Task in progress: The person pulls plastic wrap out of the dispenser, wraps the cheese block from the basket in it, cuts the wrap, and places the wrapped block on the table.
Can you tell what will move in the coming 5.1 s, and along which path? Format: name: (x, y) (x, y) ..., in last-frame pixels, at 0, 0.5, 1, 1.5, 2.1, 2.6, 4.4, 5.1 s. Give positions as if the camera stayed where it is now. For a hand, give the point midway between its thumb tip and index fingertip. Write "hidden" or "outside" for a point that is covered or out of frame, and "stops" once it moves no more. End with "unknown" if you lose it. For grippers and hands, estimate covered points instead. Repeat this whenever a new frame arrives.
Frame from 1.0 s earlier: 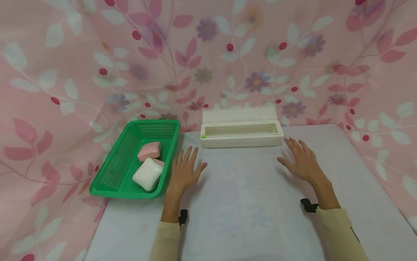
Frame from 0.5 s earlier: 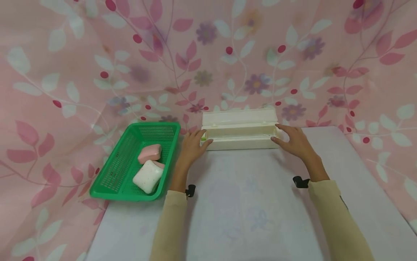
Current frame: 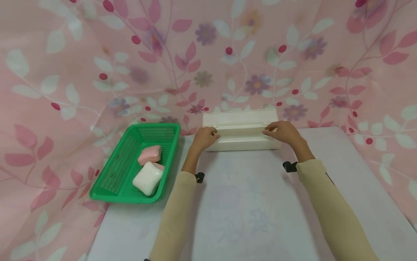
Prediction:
clear plastic wrap sheet: hidden hidden (242, 133) (242, 133) (242, 133) (242, 131) (245, 120) (245, 120)
right hand: (264, 132) (263, 134) (264, 135) (265, 132) (266, 131) (269, 124) (277, 112) (279, 105)

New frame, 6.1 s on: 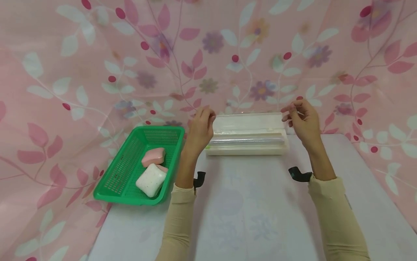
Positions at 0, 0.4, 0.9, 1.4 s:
right hand: (288, 107) (282, 114) (290, 106) (301, 99)

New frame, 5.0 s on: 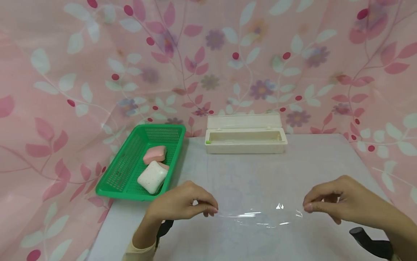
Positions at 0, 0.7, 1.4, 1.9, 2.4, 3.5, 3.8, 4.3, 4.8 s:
white cheese block: (152, 178) (152, 178) (152, 178) (152, 178) (152, 178) (153, 177) (153, 177) (153, 179) (155, 163)
clear plastic wrap sheet: (254, 187) (250, 197) stops
left hand: (214, 215) (218, 243) (218, 245) (191, 181) (159, 158) (152, 166) (152, 169) (151, 171) (150, 157)
right hand: (309, 211) (282, 250) (278, 247) stops

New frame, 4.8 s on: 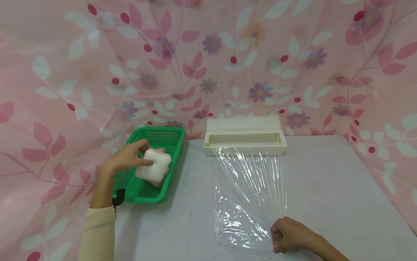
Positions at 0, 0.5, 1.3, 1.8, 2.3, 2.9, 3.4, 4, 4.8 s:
white cheese block: (154, 166) (175, 163) (216, 181) (242, 194) (252, 200) (251, 201) (249, 197) stops
left hand: (149, 159) (166, 155) (209, 173) (232, 185) (243, 192) (242, 194) (228, 224) (216, 245) (214, 215)
right hand: (276, 251) (276, 251) (275, 250) (276, 250) (276, 251) (276, 251) (275, 251) (275, 251) (281, 227)

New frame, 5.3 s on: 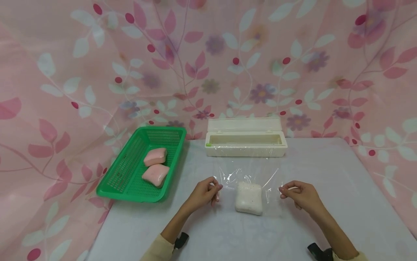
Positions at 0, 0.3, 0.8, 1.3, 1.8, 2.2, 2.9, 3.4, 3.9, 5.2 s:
white cheese block: (249, 198) (249, 198) (249, 198) (249, 198) (249, 194) (248, 192) (246, 170) (245, 165) (244, 162) (244, 161)
clear plastic wrap sheet: (250, 186) (249, 185) (249, 185) (249, 185) (249, 185) (248, 184) (246, 167) (245, 163) (245, 162) (244, 160)
left hand: (219, 190) (220, 185) (222, 192) (218, 185) (238, 201) (237, 200) (236, 166) (235, 158) (234, 155) (210, 144)
right hand: (281, 191) (279, 187) (275, 193) (286, 187) (259, 199) (257, 199) (252, 169) (252, 162) (255, 160) (209, 144)

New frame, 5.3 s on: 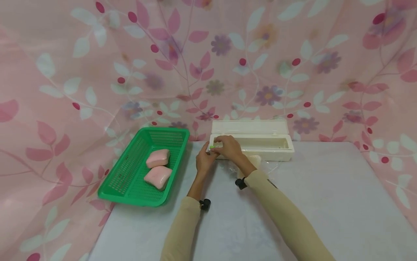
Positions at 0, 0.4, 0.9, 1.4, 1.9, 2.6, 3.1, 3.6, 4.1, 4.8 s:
white cheese block: (252, 164) (252, 164) (252, 164) (252, 164) (252, 164) (252, 164) (252, 164) (252, 164) (248, 171) (249, 174)
clear plastic wrap sheet: (254, 165) (254, 165) (254, 165) (254, 165) (254, 165) (254, 165) (250, 167) (249, 167) (249, 171) (250, 174)
small green cutter slider: (211, 147) (211, 147) (218, 147) (227, 147) (252, 148) (290, 149) stops
left hand: (213, 146) (211, 146) (213, 145) (212, 146) (213, 146) (216, 149) (217, 150) (218, 155) (219, 168) (231, 183)
right hand: (212, 146) (210, 148) (216, 147) (228, 147) unknown

